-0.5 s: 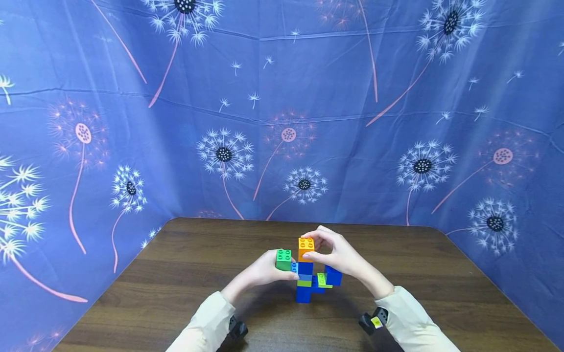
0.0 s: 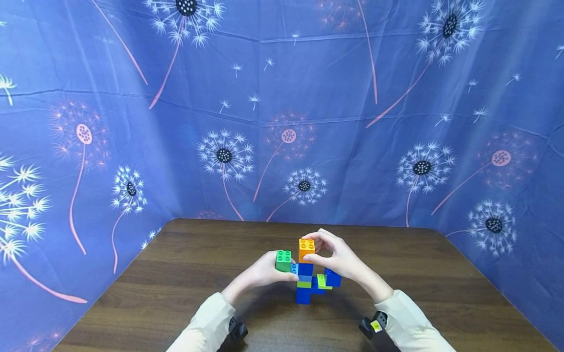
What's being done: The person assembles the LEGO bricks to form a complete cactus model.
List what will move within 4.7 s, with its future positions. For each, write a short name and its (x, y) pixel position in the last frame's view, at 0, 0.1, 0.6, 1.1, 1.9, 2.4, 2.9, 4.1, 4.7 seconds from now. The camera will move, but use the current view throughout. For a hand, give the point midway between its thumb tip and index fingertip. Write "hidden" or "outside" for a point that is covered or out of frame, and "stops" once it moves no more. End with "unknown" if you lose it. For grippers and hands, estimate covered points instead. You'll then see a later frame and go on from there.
left hand: (302, 276) (302, 276) (301, 276) (302, 275) (300, 272) (295, 260) (297, 256) (296, 260) (294, 268)
right hand: (309, 250) (309, 250) (310, 251) (315, 249) (335, 270) (331, 268) (333, 268) (333, 272) (332, 278)

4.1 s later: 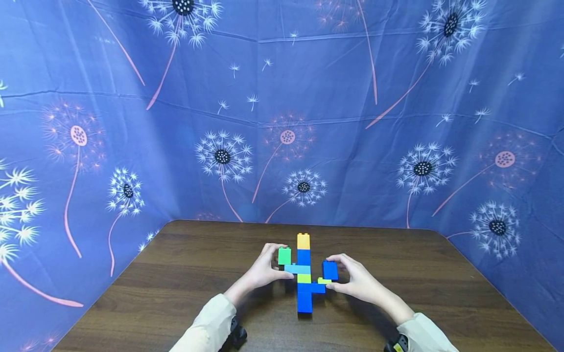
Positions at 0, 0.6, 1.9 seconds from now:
multicolored LEGO cactus model: (305, 274) (305, 282) (304, 286)
left hand: (295, 263) (293, 271) (291, 275)

